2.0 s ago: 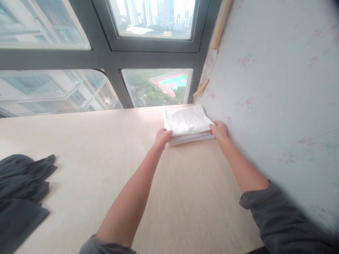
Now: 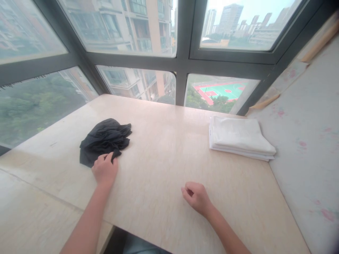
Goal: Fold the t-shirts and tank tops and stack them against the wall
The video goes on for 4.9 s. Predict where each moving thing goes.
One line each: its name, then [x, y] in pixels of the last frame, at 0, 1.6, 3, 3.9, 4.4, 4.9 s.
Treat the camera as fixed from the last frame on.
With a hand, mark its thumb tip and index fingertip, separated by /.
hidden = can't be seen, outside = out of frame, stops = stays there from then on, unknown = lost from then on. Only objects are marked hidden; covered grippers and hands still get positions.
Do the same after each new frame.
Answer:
black tank top with NICE logo: hidden [171, 197] [178, 216] [179, 203] [174, 180] [170, 167]
right hand: [184, 189]/[192, 197] [256, 175]/[256, 170] [251, 247]/[230, 236] [319, 127]/[318, 116] unknown

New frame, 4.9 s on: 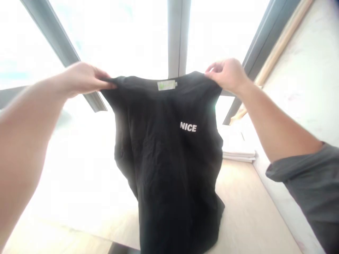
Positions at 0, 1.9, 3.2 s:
left hand: [106, 76]/[105, 80] [117, 194]/[113, 190] [142, 218]/[141, 207]
right hand: [214, 65]/[212, 75] [231, 188]/[232, 183] [222, 201]/[222, 202]

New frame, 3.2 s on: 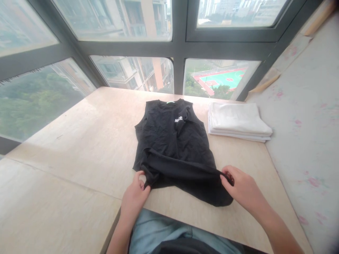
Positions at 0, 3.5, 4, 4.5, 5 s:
black tank top with NICE logo: [174, 150] hidden [167, 145] [168, 153] [166, 152]
right hand: [223, 176]/[223, 177] [240, 188]/[237, 186] [224, 177]/[219, 171] [231, 197]/[226, 193] [231, 193]/[228, 188]

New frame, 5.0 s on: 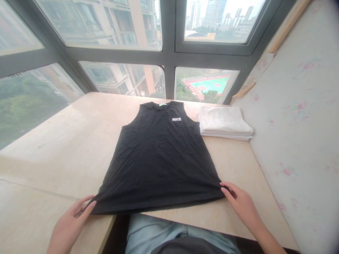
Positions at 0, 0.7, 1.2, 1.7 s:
left hand: [97, 201]/[95, 197] [152, 208]/[159, 202] [152, 205]/[156, 202] [149, 207]/[154, 203]
right hand: [222, 189]/[220, 186] [185, 204]/[179, 203] [184, 203]/[180, 205] [186, 198]/[182, 202]

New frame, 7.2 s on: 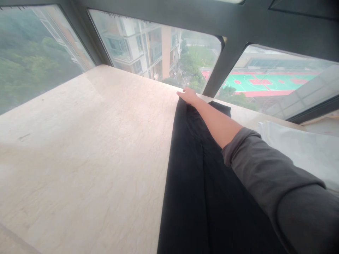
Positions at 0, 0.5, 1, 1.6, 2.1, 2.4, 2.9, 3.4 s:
black tank top with NICE logo: [204, 180] [217, 207] [217, 207] [217, 207] [217, 207] [212, 205] [196, 192] [200, 195]
right hand: [178, 92]/[182, 92] [203, 145]/[198, 138] [286, 235]/[276, 216] outside outside outside/[290, 234] [250, 152]/[248, 145] [251, 148]/[249, 145]

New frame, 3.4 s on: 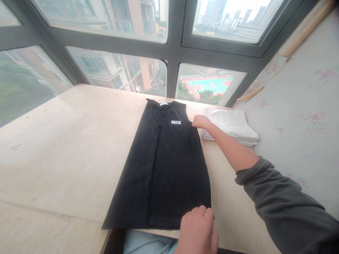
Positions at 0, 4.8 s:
black tank top with NICE logo: [165, 164] [173, 163]
right hand: [194, 126]/[194, 126] [151, 100]/[150, 101]

